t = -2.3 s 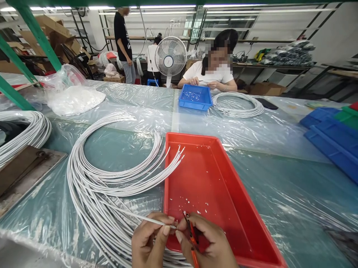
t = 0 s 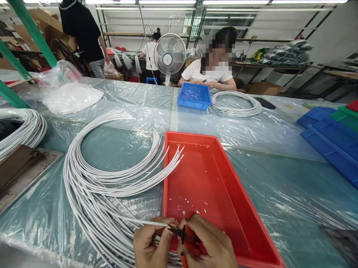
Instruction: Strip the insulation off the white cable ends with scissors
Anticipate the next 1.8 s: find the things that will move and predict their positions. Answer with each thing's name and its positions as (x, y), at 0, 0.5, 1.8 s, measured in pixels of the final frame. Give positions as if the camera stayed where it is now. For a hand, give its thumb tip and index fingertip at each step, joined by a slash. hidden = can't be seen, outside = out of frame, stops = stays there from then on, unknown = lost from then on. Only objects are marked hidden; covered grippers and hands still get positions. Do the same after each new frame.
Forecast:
orange-handled scissors: (185, 237) (184, 237) (181, 255)
single white cable: (145, 222) (146, 216) (149, 203)
left hand: (172, 225)/(174, 226) (173, 222)/(174, 221) (173, 218)/(171, 233)
right hand: (192, 241)/(184, 239) (183, 242)/(186, 249) (191, 244)/(176, 243)

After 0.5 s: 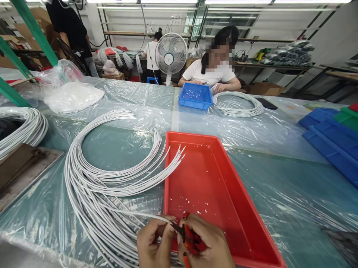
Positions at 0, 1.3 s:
orange-handled scissors: (185, 237) (182, 255)
single white cable: (147, 215) (150, 203)
left hand: (174, 221)/(175, 221) (174, 218)/(172, 233)
right hand: (184, 242)/(187, 249) (193, 244)/(177, 243)

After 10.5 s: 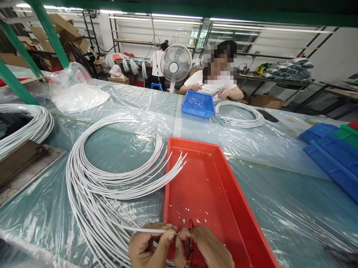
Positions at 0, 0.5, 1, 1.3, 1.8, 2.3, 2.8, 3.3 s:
orange-handled scissors: (190, 242) (191, 243) (192, 244) (189, 247) (181, 246) (206, 232) (201, 243) (191, 243)
single white cable: (145, 230) (147, 228) (148, 226) (149, 225) (150, 224) (153, 223) (155, 224) (152, 224)

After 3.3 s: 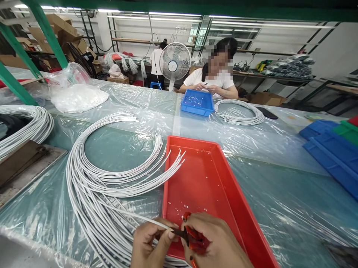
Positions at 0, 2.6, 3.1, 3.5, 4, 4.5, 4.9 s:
orange-handled scissors: (188, 238) (219, 229) (205, 229) (202, 219) (202, 221) (197, 224) (190, 224)
single white cable: (150, 220) (162, 213) (169, 222) (161, 225) (159, 226) (160, 229) (155, 227)
left hand: (175, 230)/(179, 232) (186, 217)/(182, 207) (186, 232)/(194, 218) (181, 223)/(183, 224) (176, 222)/(183, 214) (173, 221)/(183, 218) (175, 218)/(179, 213)
right hand: (194, 244)/(190, 247) (201, 220)/(196, 222) (196, 225)/(192, 227) (183, 216)/(184, 223) (179, 223)/(181, 221) (181, 219)/(182, 222) (178, 217)/(180, 224)

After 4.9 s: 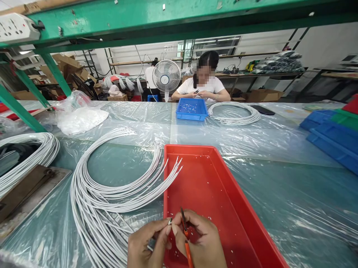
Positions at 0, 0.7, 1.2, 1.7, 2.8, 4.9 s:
orange-handled scissors: (186, 234) (180, 220) (183, 219) (177, 224) (178, 225) (192, 237)
single white cable: (152, 240) (151, 237) (145, 229) (144, 231) (145, 230) (150, 216)
left hand: (171, 228)/(174, 223) (170, 226)/(173, 236) (163, 219)/(168, 233) (164, 219)/(170, 228) (164, 219)/(167, 241) (167, 228)/(175, 234)
right hand: (175, 228)/(176, 235) (164, 217)/(168, 223) (178, 214)/(183, 213) (175, 217)/(182, 223) (174, 220)/(184, 224) (178, 246)/(179, 258)

